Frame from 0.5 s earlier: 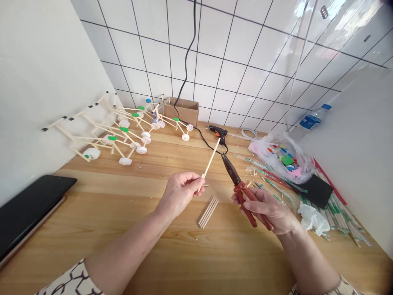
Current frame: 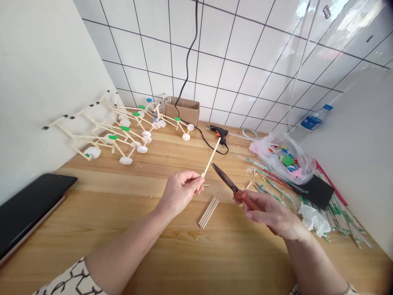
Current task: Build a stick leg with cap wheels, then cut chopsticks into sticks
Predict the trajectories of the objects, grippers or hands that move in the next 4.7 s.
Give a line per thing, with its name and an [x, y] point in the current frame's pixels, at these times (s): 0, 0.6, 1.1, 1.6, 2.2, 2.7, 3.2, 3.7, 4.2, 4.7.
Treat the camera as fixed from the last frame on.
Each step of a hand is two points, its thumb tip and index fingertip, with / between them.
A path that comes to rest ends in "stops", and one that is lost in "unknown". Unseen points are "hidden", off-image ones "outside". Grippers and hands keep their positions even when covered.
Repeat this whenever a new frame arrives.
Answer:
long wooden chopstick: [211, 161] [223, 173] [226, 178] [227, 179] [226, 182] [228, 184] [227, 184] [226, 185] stops
red-handled shears: [236, 191] [229, 197] [227, 200] [227, 200] [227, 203] [228, 204] [227, 205] stops
left hand: [205, 179]/[204, 187] [213, 191]/[210, 202] [215, 196]/[212, 207] [216, 196]/[212, 208] [214, 197]/[211, 208] [215, 199]/[212, 209] [215, 198]/[212, 209] [214, 200]/[209, 210] stops
right hand: [245, 215]/[236, 203] [241, 223]/[231, 210] [240, 226]/[229, 214] [240, 225]/[229, 213] unknown

